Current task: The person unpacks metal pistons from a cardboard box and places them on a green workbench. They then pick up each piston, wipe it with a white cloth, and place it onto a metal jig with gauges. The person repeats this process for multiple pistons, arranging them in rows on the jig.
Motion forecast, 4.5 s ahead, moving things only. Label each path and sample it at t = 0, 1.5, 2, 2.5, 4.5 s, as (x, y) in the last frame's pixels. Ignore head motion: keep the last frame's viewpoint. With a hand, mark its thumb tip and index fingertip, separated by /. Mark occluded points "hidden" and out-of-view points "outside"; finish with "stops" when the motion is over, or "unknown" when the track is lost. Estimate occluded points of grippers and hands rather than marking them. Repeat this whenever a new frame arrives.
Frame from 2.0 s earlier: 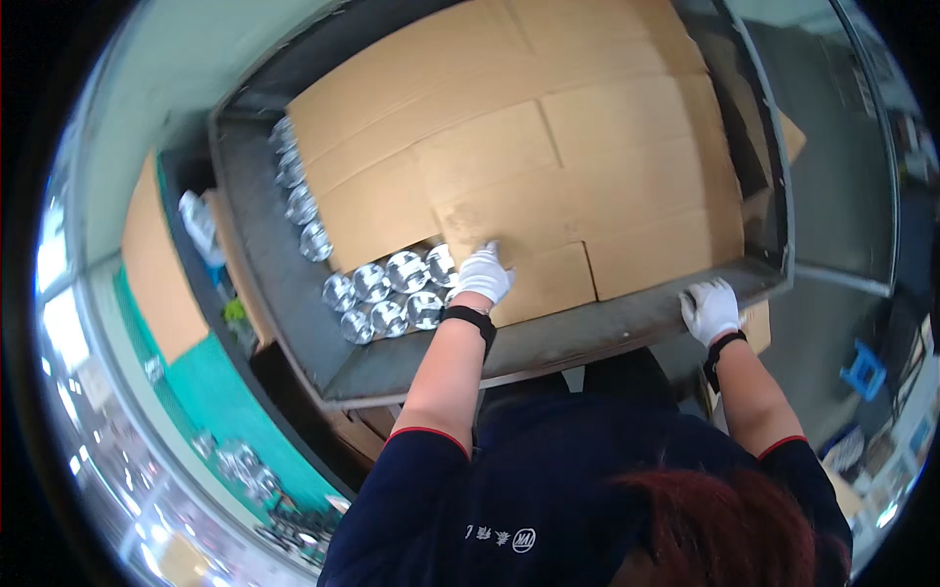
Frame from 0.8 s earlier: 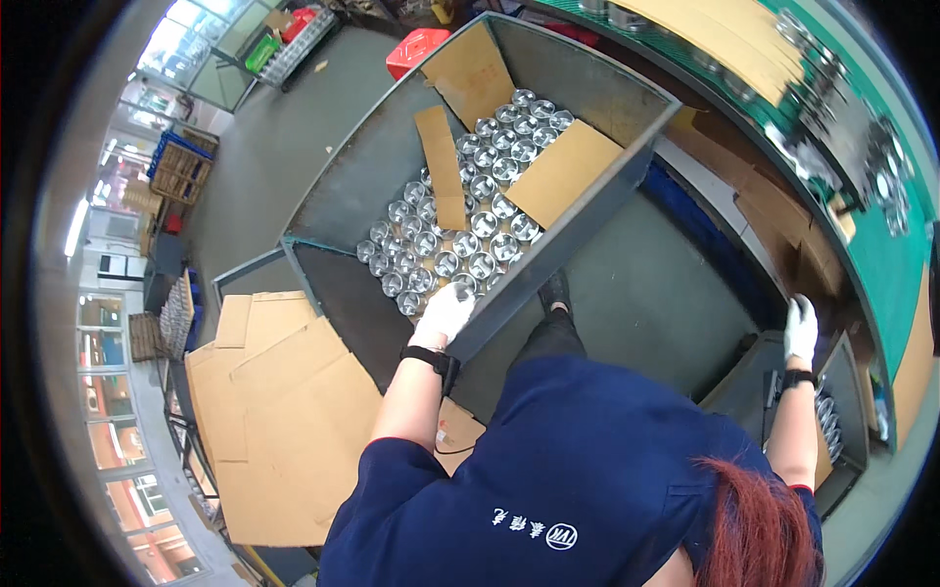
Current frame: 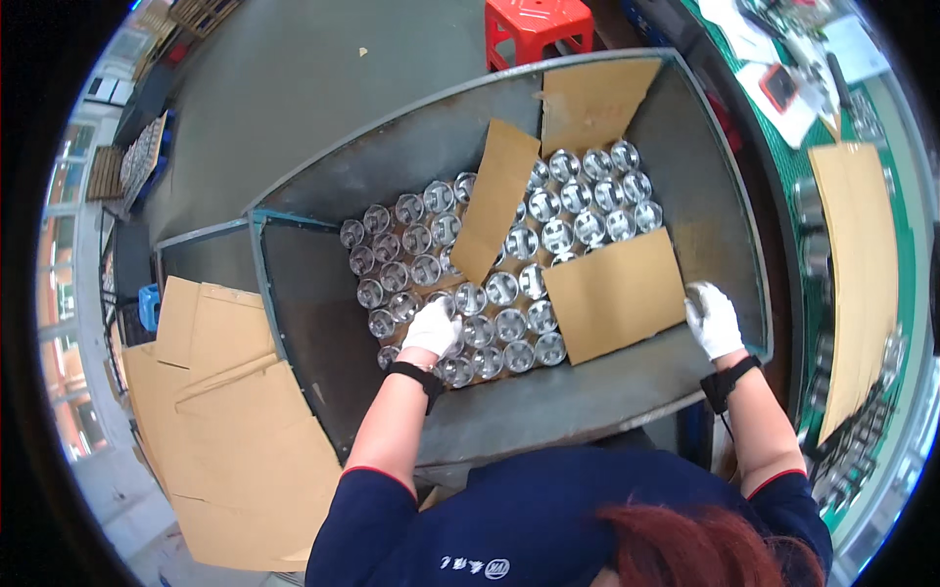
narrow cardboard strip: (493, 200) (493, 200) (493, 200) (604, 258) hidden
cardboard sheet with red print: (593, 103) (593, 103) (593, 103) (593, 103) (708, 564)
left hand: (459, 317)/(449, 304) (622, 315)/(628, 295) (543, 294)/(525, 294) (571, 336)/(561, 331) (822, 548)/(858, 522)
right hand: (689, 303)/(692, 287) (614, 78)/(604, 66) unknown

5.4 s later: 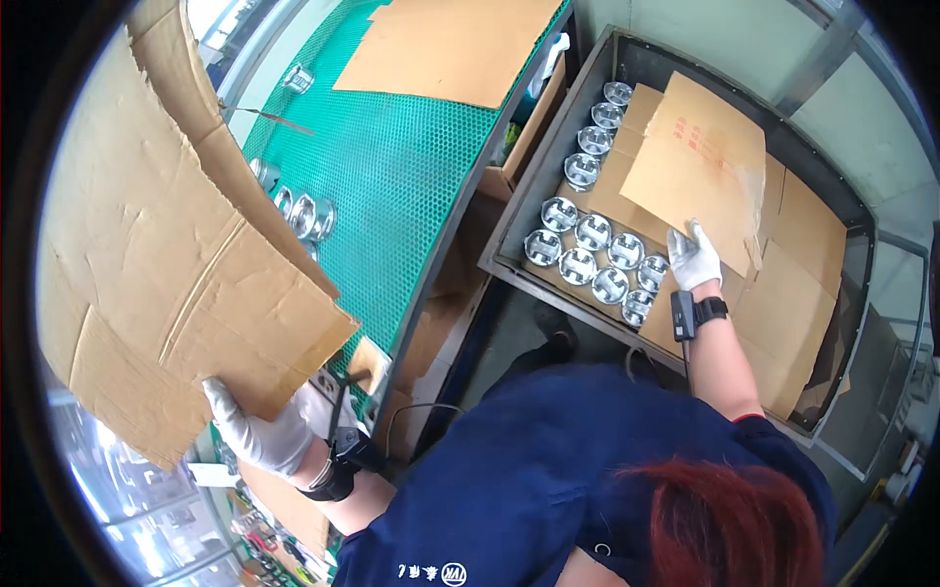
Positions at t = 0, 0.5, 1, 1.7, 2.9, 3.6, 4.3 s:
narrow cardboard strip: (220, 154) (240, 113) (286, 140) (576, 207) (359, 125) (350, 100) (469, 24)
plain cardboard sheet: (154, 279) (164, 202) (189, 202) (568, 259) (607, 258) stops
cardboard sheet with red print: (702, 169) (626, 159) (632, 156) (629, 138) stops
left hand: (211, 389)/(208, 359) (204, 313)/(208, 295) (226, 308)/(228, 297) (465, 216)/(467, 212) (258, 170)/(252, 159) (274, 144)/(270, 137) (430, 51)/(434, 58)
right hand: (694, 224)/(689, 223) (606, 204)/(600, 215) (603, 204)/(597, 219) (701, 248)/(693, 241) (668, 268)/(681, 282) (675, 279)/(689, 272) (713, 363)/(725, 362)

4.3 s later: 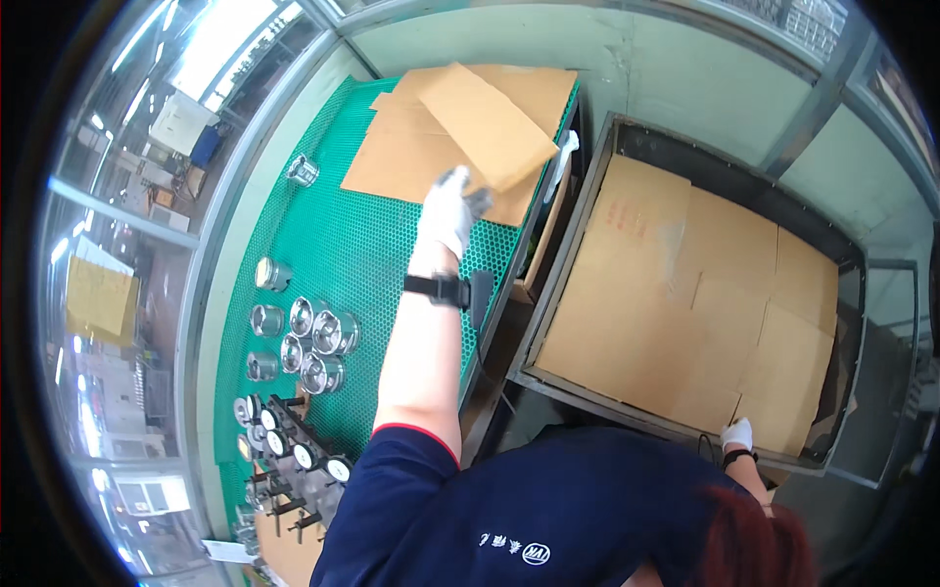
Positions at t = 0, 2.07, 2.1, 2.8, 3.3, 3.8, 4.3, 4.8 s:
narrow cardboard strip: (488, 125) (440, 112) stops
pair of metal pistons: (319, 324) (344, 288) (345, 288) (369, 306) (676, 375) (713, 404) (707, 399) (719, 393)
pair of metal pistons: (308, 367) (308, 367) (308, 367) (308, 367) (315, 342) (280, 377) (350, 397) (610, 272)
left hand: (462, 169)/(461, 171) (427, 573)/(426, 565) (429, 572)/(428, 566) (349, 439)/(347, 429) (324, 329)/(323, 333) (290, 372)/(286, 364) (332, 395)/(318, 369) (600, 276)/(629, 245)
right hand: (725, 428)/(736, 425) (343, 297)/(317, 293) (344, 296)/(318, 290) (367, 307)/(347, 293) (686, 379)/(694, 351) (731, 390)/(728, 388) (704, 406)/(715, 389) (713, 402)/(729, 386)

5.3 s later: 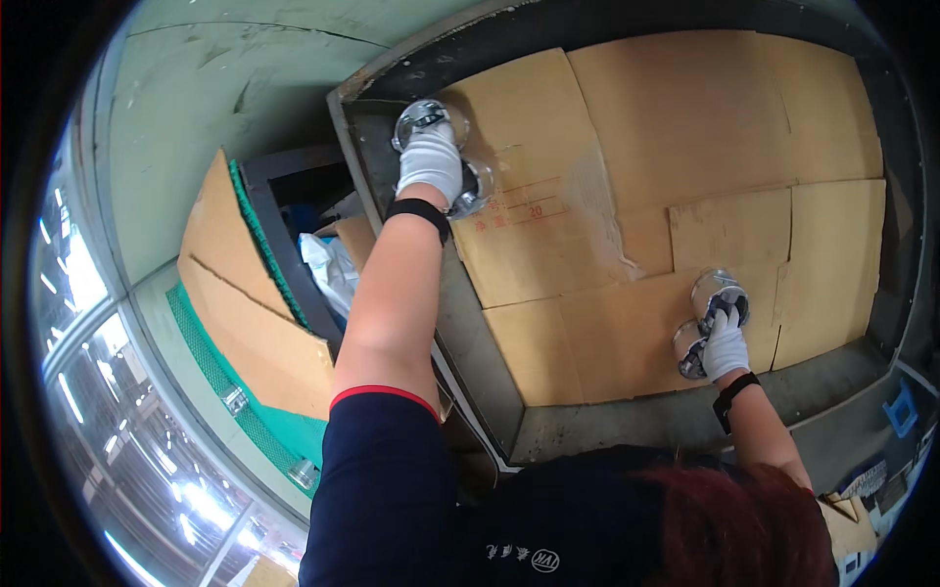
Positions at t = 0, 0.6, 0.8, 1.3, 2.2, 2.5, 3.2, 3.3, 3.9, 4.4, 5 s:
pair of metal pistons: (709, 323) (691, 257) (682, 254) (495, 223) (469, 225) (469, 225) (469, 225) (469, 225) hidden hidden hidden
pair of metal pistons: (445, 154) (434, 120) (434, 117) (434, 124) (434, 124) (434, 124) (434, 124) (434, 124) hidden hidden hidden
left hand: (444, 151)/(438, 115) (456, 163)/(453, 145) (449, 160)/(443, 137) (507, 364)/(508, 348) (501, 340)/(504, 330) (510, 360)/(509, 347) (640, 534)/(636, 527) (659, 539)/(655, 533) (713, 512)/(715, 507) (699, 465)/(697, 467) (695, 450)/(688, 455)
right hand: (710, 341)/(719, 310) (693, 272)/(698, 243) (687, 270)/(691, 236) (505, 228)/(497, 209) (587, 254)/(577, 209) (714, 324)/(721, 293) (599, 385)/(583, 376) (599, 422)/(584, 420) (629, 546)/(623, 546) (659, 481)/(664, 477) (662, 463)/(660, 462)

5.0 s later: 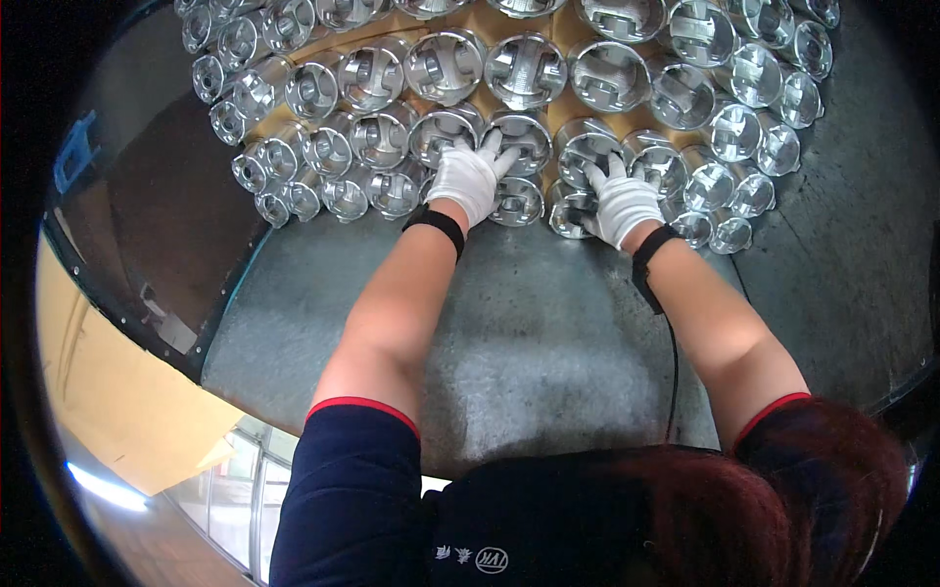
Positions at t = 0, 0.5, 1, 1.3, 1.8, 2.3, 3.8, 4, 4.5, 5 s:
bunch of three metal pistons: (605, 173) (606, 170) (614, 172) (670, 258) (803, 581) (866, 477) hidden hidden hidden hidden
bunch of three metal pistons: (473, 158) (485, 154) (485, 152) (489, 197) (374, 318) outside hidden hidden hidden hidden
bunch of three metal pistons: (690, 213) (690, 213) (690, 213) (690, 213) (690, 213) (690, 213) (690, 213) (690, 213) (678, 199) (680, 198)
bunch of three metal pistons: hidden hidden hidden hidden (426, 282) (426, 282) (426, 282) (426, 282) (404, 171) (416, 167)
left hand: (491, 197)/(510, 147) (513, 177)/(522, 139) (505, 166)/(514, 148) (507, 220)/(517, 186) (401, 381)/(341, 314) unknown
right hand: (587, 222)/(593, 165) (586, 207)/(595, 158) (601, 204)/(609, 156) (654, 297)/(679, 253) outside (861, 490)/(869, 481) unknown

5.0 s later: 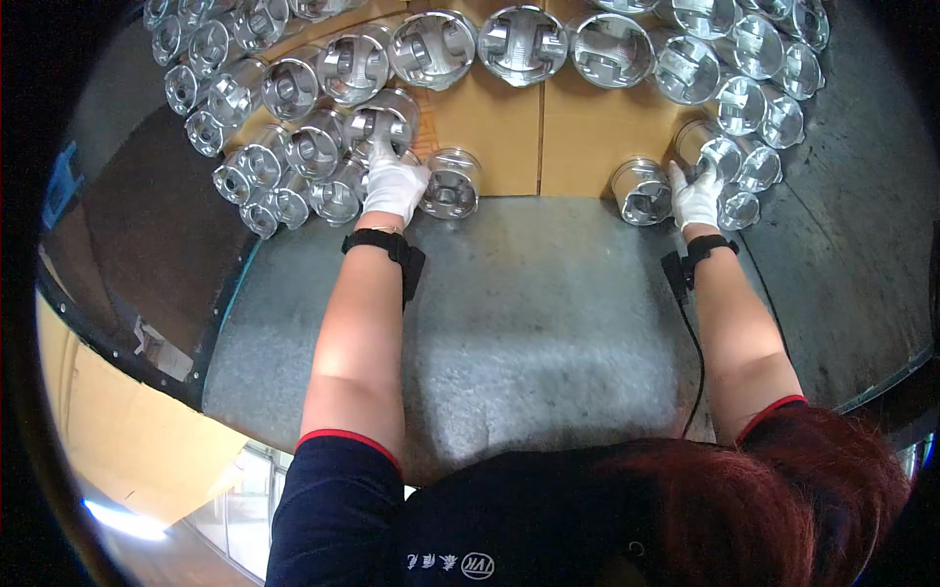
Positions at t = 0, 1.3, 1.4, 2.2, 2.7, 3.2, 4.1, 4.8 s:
bunch of three metal pistons: (683, 176) (660, 182) (666, 193) hidden (904, 460) (907, 444) hidden hidden
bunch of three metal pistons: (404, 164) (452, 175) (448, 182) outside hidden hidden hidden hidden
bunch of metal pistons: (463, 37) (463, 37) (463, 37) (463, 37) (463, 37) (463, 37) (463, 37) (370, 29)
bunch of metal pistons: (668, 47) (668, 47) (668, 47) (668, 47) (668, 47) (668, 47) (668, 47) (605, 31)
left hand: (414, 164)/(379, 129) (459, 184)/(469, 159) (456, 192)/(467, 165) outside unknown
right hand: (667, 164)/(709, 155) (653, 194)/(642, 170) (657, 209)/(650, 182) unknown

